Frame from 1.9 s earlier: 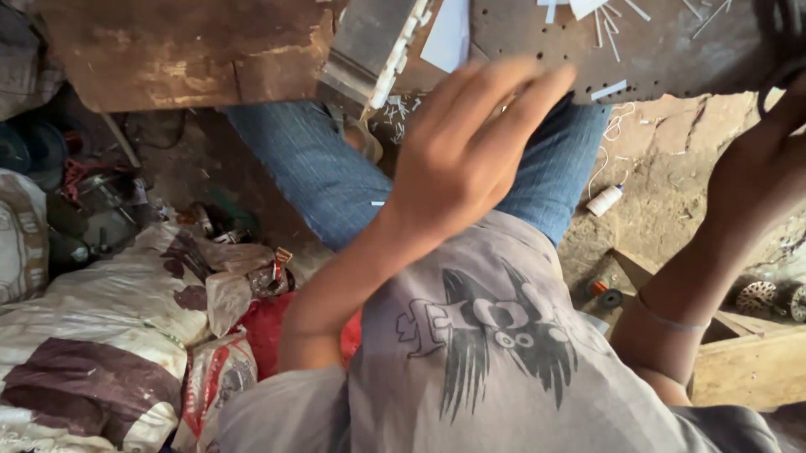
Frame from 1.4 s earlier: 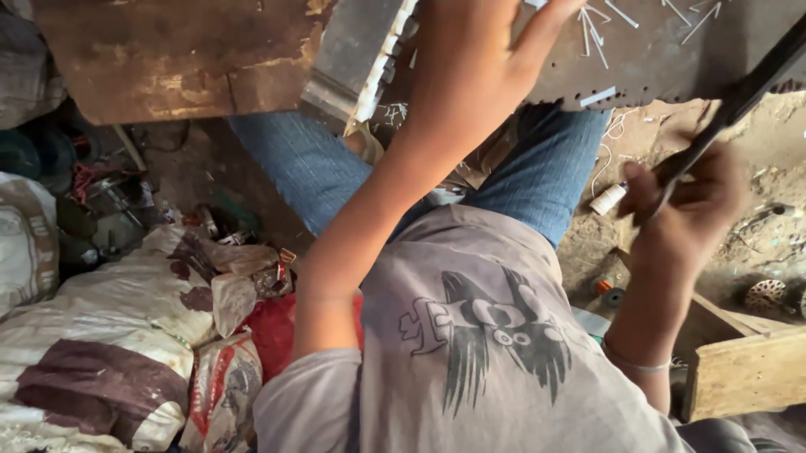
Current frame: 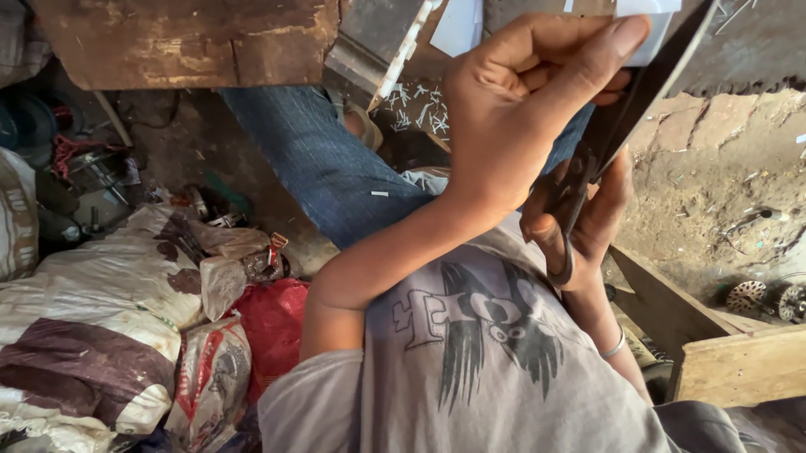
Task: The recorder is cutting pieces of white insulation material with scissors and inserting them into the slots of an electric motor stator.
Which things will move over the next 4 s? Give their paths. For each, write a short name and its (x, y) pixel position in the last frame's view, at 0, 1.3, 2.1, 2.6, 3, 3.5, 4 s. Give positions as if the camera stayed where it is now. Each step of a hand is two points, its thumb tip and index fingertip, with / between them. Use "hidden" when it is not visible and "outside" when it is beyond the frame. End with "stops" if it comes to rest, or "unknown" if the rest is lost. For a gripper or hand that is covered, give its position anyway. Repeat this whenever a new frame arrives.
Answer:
large black metal scissors: (594, 151) (598, 201) (583, 194) (602, 207) (593, 196) (602, 170) (582, 162)
white insulation piece: (645, 35) (656, 81) (619, 48) (659, 97) (637, 79) (623, 22) (623, 29)
left hand: (605, 55)/(608, 57) (627, 84)/(644, 61) (597, 47)/(611, 28) (627, 95)/(652, 69) (613, 75)/(637, 49) (591, 52)/(588, 41) (599, 72)/(600, 78)
right hand: (534, 229)/(623, 147) (574, 282)/(626, 194) (571, 279)/(588, 177) (593, 285)/(632, 199) (545, 250)/(580, 188) (558, 251)/(625, 160) (537, 244)/(609, 154)

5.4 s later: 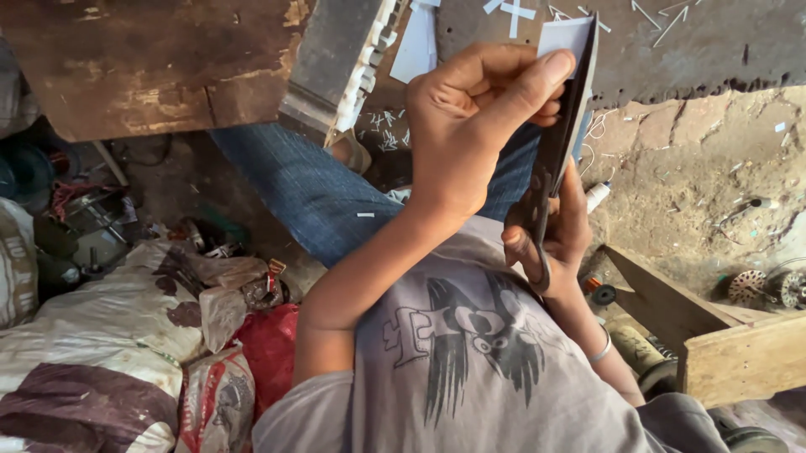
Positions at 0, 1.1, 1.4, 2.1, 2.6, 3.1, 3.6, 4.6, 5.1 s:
large black metal scissors: (550, 170) (762, 47) (762, 47) (762, 47) (762, 47) (762, 47) (762, 47) (757, 56) (723, 78)
white insulation piece: (565, 42) (589, 176) (593, 177) (542, 161) (503, 148) (406, 74) (404, 59) hidden hidden
left hand: (549, 75)/(548, 77) (577, 163)/(584, 161) (589, 164)/(608, 142) (550, 191)/(545, 170) (527, 194)/(512, 167) (279, 44)/(283, 59) (300, 35)/(283, 37) (187, 139)/(218, 126) unknown
right hand: (508, 234)/(569, 148) (640, 162)/(590, 152) (620, 175)/(600, 165) (572, 175)/(572, 173) (504, 153)/(526, 139) (431, 58)/(418, 58) (413, 69)/(430, 61) (765, 71)/(748, 77) (690, 157)/(725, 119)

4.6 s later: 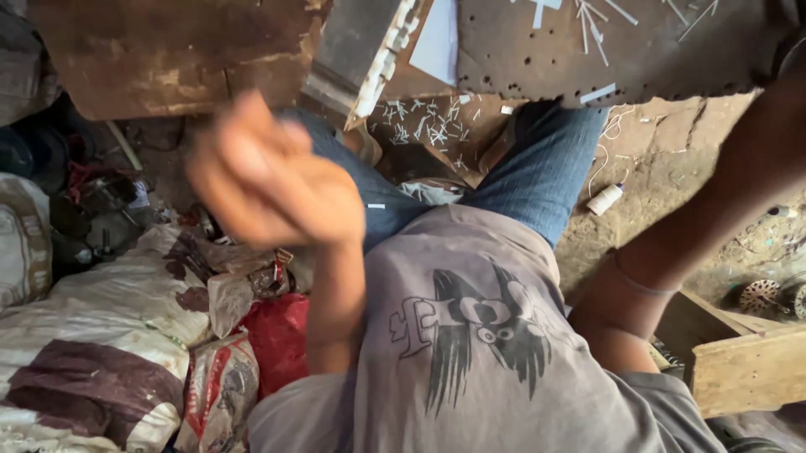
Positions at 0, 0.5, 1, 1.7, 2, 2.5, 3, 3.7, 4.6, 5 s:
large black metal scissors: (793, 53) (759, 72) (703, 129) (601, 154) (594, 146) (583, 150) (577, 146) (566, 151) (582, 186) (587, 195)
white insulation piece: hidden hidden hidden (636, 0) (634, 17) (623, 30) (622, 34) (608, 34) (632, 40) (636, 64)
right hand: (801, 69)/(781, 74) (717, 155)/(759, 115) (618, 172)/(626, 178) (554, 226)/(563, 166) (549, 235)/(629, 144) (543, 238)/(609, 140) (535, 233)/(609, 142) (522, 212)/(595, 138) (572, 266)/(613, 177) (570, 271)/(619, 189)

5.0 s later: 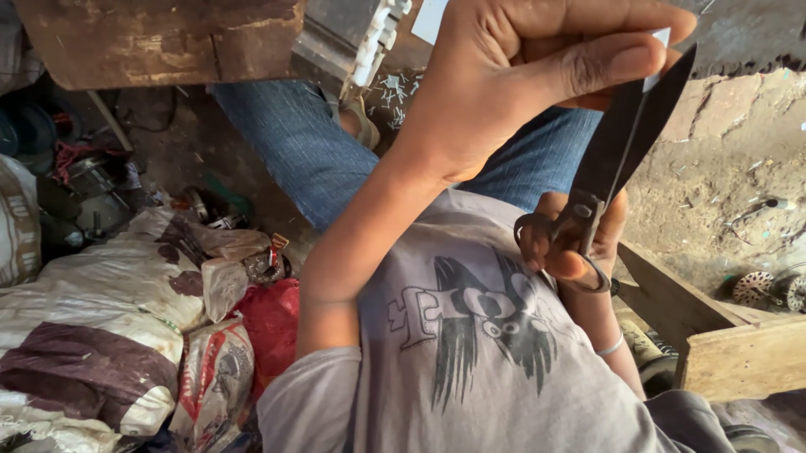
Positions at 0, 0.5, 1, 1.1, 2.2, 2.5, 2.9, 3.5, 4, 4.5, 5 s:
large black metal scissors: (592, 195) (614, 187) (583, 185) (595, 190) (598, 190) (796, 85) (755, 91) stops
white insulation piece: (655, 58) (640, 40) (626, 23) (639, 51) (619, 59) (592, 36) (641, 147) (560, 151) (406, 44) (394, 42) hidden
left hand: (632, 61)/(654, 29) (620, 14)/(615, 2) (587, 21)/(612, 12) (603, 46)/(633, 25) (601, 57)/(622, 27) (581, 53)/(596, 16) (616, 169)/(619, 167) (554, 177)/(555, 149) (299, 130)/(259, 22) (351, 129)/(310, 8) (395, 123)/(336, 21)
right hand: (572, 272)/(625, 190) (570, 252)/(629, 159) (570, 269)/(600, 164) (580, 270)/(616, 175) (574, 251)/(593, 177) (728, 137)/(780, 94) (691, 137)/(703, 114) (549, 161)/(575, 149) (426, 53)/(433, 44) (416, 41)/(423, 44) (421, 33)/(432, 30)

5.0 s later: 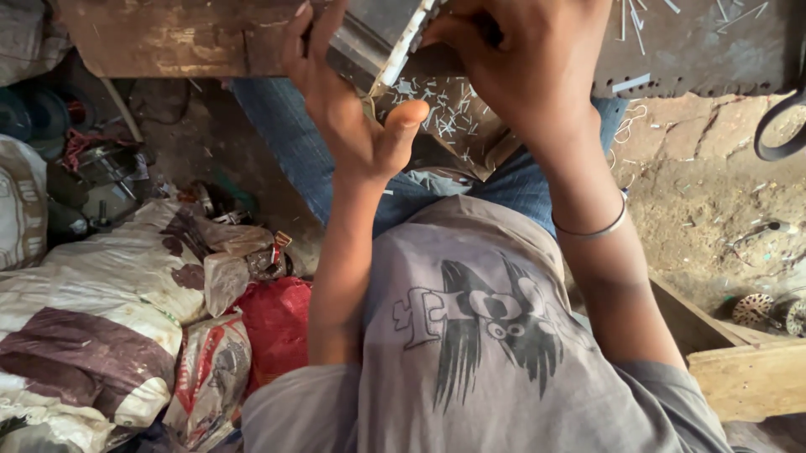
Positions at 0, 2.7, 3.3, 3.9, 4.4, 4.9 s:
large black metal scissors: (791, 103) (763, 140) (645, 158) (633, 144) (633, 183) (611, 193)
white insulation piece: hidden hidden (647, 14) (674, 4) (637, 18) (659, 34)
left hand: (422, 115)/(369, 12) outside (632, 35)/(639, 3) (633, 16)/outside (619, 17)/outside (641, 45)/(668, 7)
right hand: (453, 28)/(464, 25) (660, 187)/(698, 173) (595, 209)/(613, 167) (582, 212)/(625, 141) (614, 259)/(661, 157) (615, 277)/(629, 170)

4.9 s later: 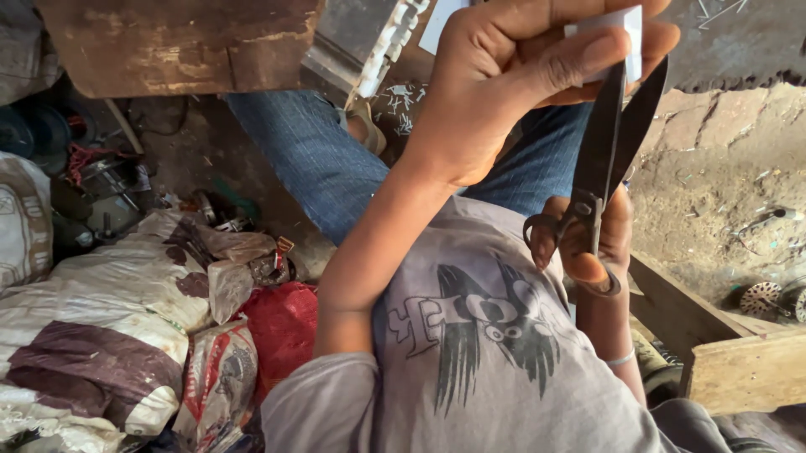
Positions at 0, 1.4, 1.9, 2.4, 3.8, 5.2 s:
large black metal scissors: (591, 195) (585, 187) (586, 191) (640, 172) outside hidden
white insulation piece: (617, 42) (604, 37) (610, 57) (596, 41) hidden hidden
left hand: (600, 53)/(624, 16) (573, 38)/(598, 23) (595, 56)/(616, 27) (576, 43)/(594, 32) (575, 138)/(545, 127) (402, 26)/(401, 21)
right hand: (599, 277)/(609, 171) (589, 265)/(603, 157) (590, 267)/(609, 161) (596, 225)/(651, 143) (558, 150)/(576, 124) (485, 40)/(482, 35)

